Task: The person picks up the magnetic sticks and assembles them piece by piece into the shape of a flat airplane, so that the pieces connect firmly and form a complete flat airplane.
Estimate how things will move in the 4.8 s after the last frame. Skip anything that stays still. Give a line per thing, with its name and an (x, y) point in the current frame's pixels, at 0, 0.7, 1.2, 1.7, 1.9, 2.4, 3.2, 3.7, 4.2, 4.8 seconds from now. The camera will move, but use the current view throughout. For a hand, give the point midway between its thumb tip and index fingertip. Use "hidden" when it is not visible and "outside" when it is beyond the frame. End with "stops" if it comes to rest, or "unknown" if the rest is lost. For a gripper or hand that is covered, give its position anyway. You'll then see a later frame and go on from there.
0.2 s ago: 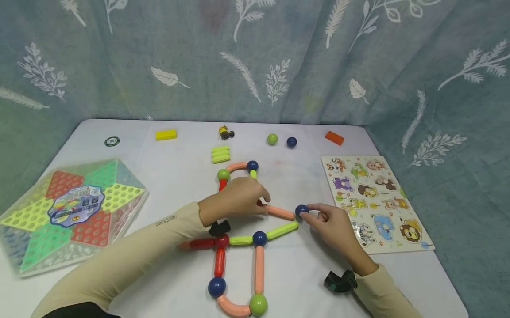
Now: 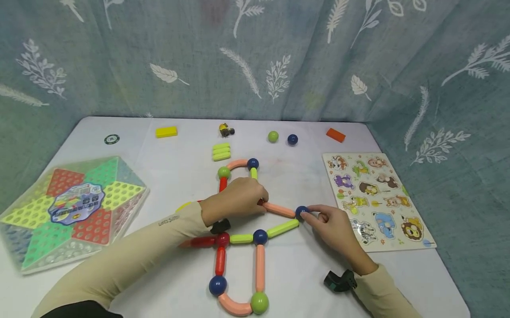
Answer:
dark blue magnetic ball: (302, 213) (301, 211) (301, 214) (301, 214) (300, 214) (294, 209) stops
short lime magnetic stick: (222, 156) (222, 156) (222, 156) (222, 156) (222, 156) (222, 156) (222, 156) (218, 152) (271, 164) (309, 197)
long lime magnetic stick: (283, 228) (283, 228) (284, 227) (281, 224) (272, 221) stops
left hand: (256, 208) (257, 206) (265, 234) (263, 229) (255, 214) (211, 196) (189, 205) (187, 201) (169, 191) (234, 196)
right hand: (293, 211) (292, 211) (292, 212) (291, 213) (290, 213) (283, 208) (213, 157) (211, 155) (261, 167) (300, 202)

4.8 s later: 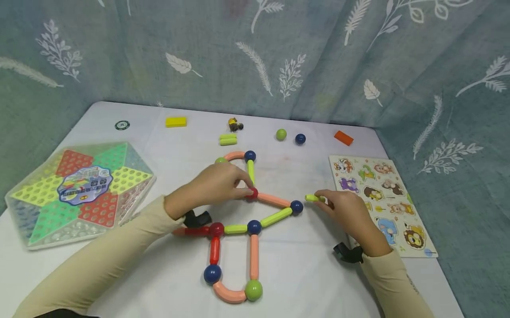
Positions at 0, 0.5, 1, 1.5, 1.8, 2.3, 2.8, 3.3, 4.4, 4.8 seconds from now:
short lime magnetic stick: (315, 198) (314, 209) stops
short lime magnetic stick: (229, 142) (229, 142) (229, 142) (229, 142) (229, 142) (229, 142) (229, 142) (229, 142) (227, 143) (265, 153)
left hand: (241, 191) (271, 201) (272, 203) (272, 203) (272, 203) (272, 203) (276, 202) (291, 208) (246, 228) (246, 228)
right hand: (305, 201) (303, 211) (302, 213) (302, 214) (302, 214) (302, 213) (302, 192) (262, 140) (222, 144) (259, 155)

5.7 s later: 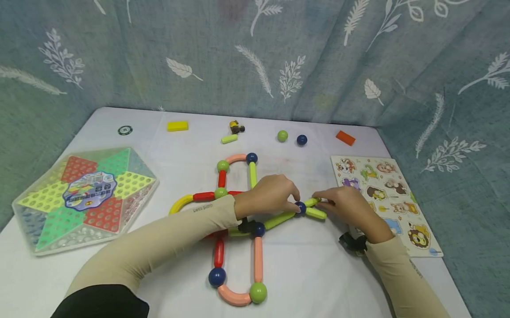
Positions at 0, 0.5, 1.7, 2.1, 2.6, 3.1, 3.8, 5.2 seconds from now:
dark blue magnetic ball: (302, 140) (302, 140) (302, 140) (302, 140) (303, 141) (318, 164) (327, 193) (323, 191)
right hand: (305, 202) (305, 202) (313, 178) (298, 139) (292, 141) (307, 164) (316, 194) (273, 135)

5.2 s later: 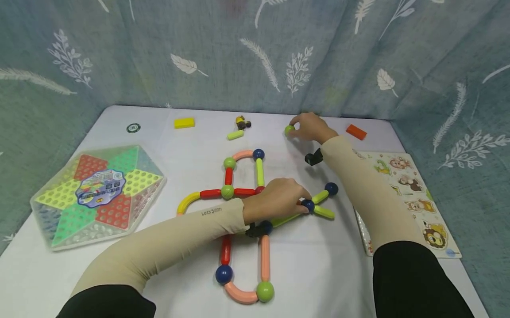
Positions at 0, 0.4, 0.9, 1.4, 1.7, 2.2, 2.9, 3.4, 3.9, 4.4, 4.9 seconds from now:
green magnetic ball: (290, 131) (300, 140) (349, 205) (341, 218) stops
short lime magnetic stick: (235, 135) (235, 135) (235, 135) (235, 135) (235, 135) (235, 135) (235, 135) (233, 135) (242, 132) (322, 167) hidden
left hand: (299, 208) (299, 208) (299, 208) (300, 207) (300, 207) (299, 208) (270, 210) (259, 227) (260, 230) (289, 205) unknown
right hand: (279, 131) (289, 144) (334, 204) (328, 219) (328, 220) (304, 165) (236, 129) (224, 135) (236, 136) (310, 169) unknown

